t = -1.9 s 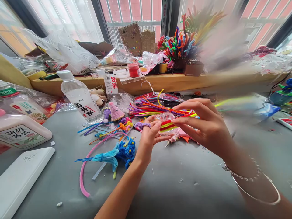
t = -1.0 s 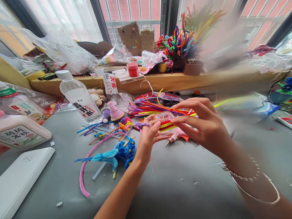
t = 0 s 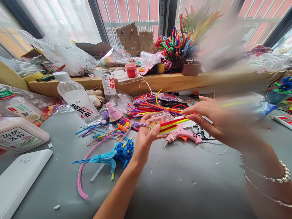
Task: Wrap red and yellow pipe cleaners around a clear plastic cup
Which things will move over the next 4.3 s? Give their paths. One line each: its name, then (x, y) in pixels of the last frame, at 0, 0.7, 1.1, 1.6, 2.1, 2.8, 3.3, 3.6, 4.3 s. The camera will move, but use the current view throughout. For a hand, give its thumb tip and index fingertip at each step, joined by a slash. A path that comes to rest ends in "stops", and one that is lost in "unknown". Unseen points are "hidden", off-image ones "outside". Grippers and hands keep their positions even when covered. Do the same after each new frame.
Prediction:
red and yellow pipe cleaners: (185, 120) (178, 127) (177, 127) (177, 127) (187, 117) (197, 111) (197, 111) (198, 112) (177, 126)
left hand: (160, 125)/(155, 114) (166, 127)/(157, 113) (167, 126)/(157, 113) (165, 126)/(158, 115) (161, 123)/(154, 116) (162, 123)/(155, 117) (162, 124)/(154, 116) (162, 124)/(154, 115) (167, 127)/(157, 115)
right hand: (189, 118)/(182, 117) (181, 125)/(177, 129) (181, 126)/(177, 129) (181, 126)/(178, 129) (174, 125)/(171, 126) (171, 127)/(167, 129) (171, 126)/(167, 130) (170, 127)/(167, 130) (178, 125)/(176, 128)

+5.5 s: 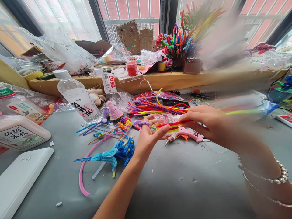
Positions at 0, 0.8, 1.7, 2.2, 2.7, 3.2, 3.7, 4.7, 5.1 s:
clear plastic cup: (162, 122) (163, 121) (163, 121) (156, 118) stops
red and yellow pipe cleaners: (180, 123) (178, 126) (188, 117) (184, 109) (183, 104) (184, 106) (182, 108) stops
left hand: (169, 124)/(158, 114) (165, 122)/(160, 114) (168, 124)/(159, 113) (159, 119)/(151, 113) stops
right hand: (185, 124)/(179, 124) (169, 130)/(163, 124) (176, 124)/(164, 127) (192, 110)/(190, 116) (172, 116)/(171, 116) (172, 116)/(172, 114) (173, 115)/(171, 116) (176, 119)/(170, 119) (178, 118)/(172, 119)

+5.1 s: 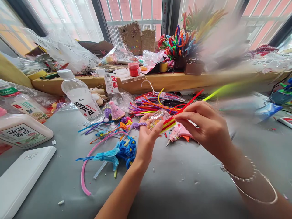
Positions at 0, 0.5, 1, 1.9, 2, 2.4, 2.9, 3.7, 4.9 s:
clear plastic cup: (159, 119) (160, 119) (158, 118) (163, 123) (163, 123) (163, 125) (156, 124) (155, 122) (151, 119)
red and yellow pipe cleaners: (186, 109) (187, 111) (185, 109) (184, 97) (184, 99) (182, 101) (152, 99) (156, 95) (151, 93)
left hand: (162, 121)/(153, 115) (163, 121)/(153, 114) (159, 119)/(153, 113) (175, 130)/(164, 115) (176, 131)/(164, 115) (176, 130)/(167, 119) (170, 124)/(165, 118) (170, 124)/(163, 117) (160, 119)/(155, 113)
right hand: (181, 119)/(175, 119) (180, 120)/(174, 121) (181, 119)/(177, 119) (175, 114)/(175, 119) (175, 114)/(175, 120) (175, 114)/(174, 118) (209, 122)/(209, 123) (202, 125)/(207, 131) (192, 127)/(193, 130)

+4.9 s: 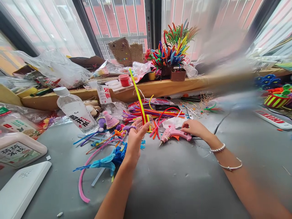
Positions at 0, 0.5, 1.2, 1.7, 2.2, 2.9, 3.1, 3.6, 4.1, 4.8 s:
red and yellow pipe cleaners: (140, 101) (137, 99) (139, 99) (139, 98) (138, 98) (140, 99) (137, 98) (137, 98) (135, 99) (147, 100)
pink glue gun: (174, 133) (174, 133) (182, 130) (185, 134) stops
small metal scissors: hidden hidden hidden (168, 133) (168, 133) (163, 127) (162, 126) (172, 126) (185, 136) (190, 134)
right hand: (181, 128)/(183, 130) (180, 137)/(180, 136) (189, 134)/(191, 135) (193, 139)/(195, 139) (178, 130)/(178, 131) (169, 134)/(167, 131) (163, 128)/(165, 126) (178, 125)/(180, 125) (187, 141)/(196, 141) (192, 139)/(199, 142)

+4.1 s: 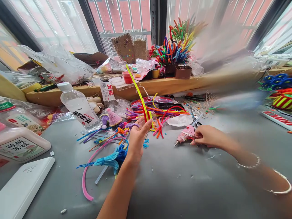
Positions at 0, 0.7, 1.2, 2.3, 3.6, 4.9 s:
clear plastic cup: (145, 123) (147, 123) (149, 125) (159, 124) (162, 127) (163, 127)
red and yellow pipe cleaners: (141, 96) (152, 97) (154, 100) (184, 116) (188, 122) (187, 122)
small metal scissors: (191, 136) (196, 134) (204, 136) (180, 140) stops
left hand: (152, 120)/(148, 119) (149, 120)/(150, 116) (144, 120)/(145, 118) (165, 128)/(157, 116) (168, 128)/(160, 118) (168, 128)/(161, 119)
right hand: (192, 141)/(202, 141) (197, 139)/(204, 142) (206, 140)/(210, 143) (177, 152)/(180, 151) (183, 150)/(187, 153) (185, 151)/(187, 155)

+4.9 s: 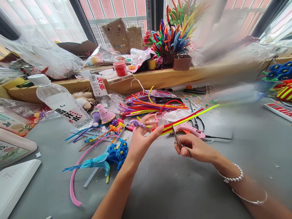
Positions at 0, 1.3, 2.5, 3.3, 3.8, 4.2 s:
red and yellow pipe cleaners: (185, 119) (180, 121) (177, 120) (176, 120) (176, 126) (176, 126)
right hand: (181, 153)/(184, 154) (174, 149)/(187, 149) (176, 150)/(185, 149) (175, 148)/(186, 149) (185, 152)/(182, 155) (182, 151)/(186, 152)

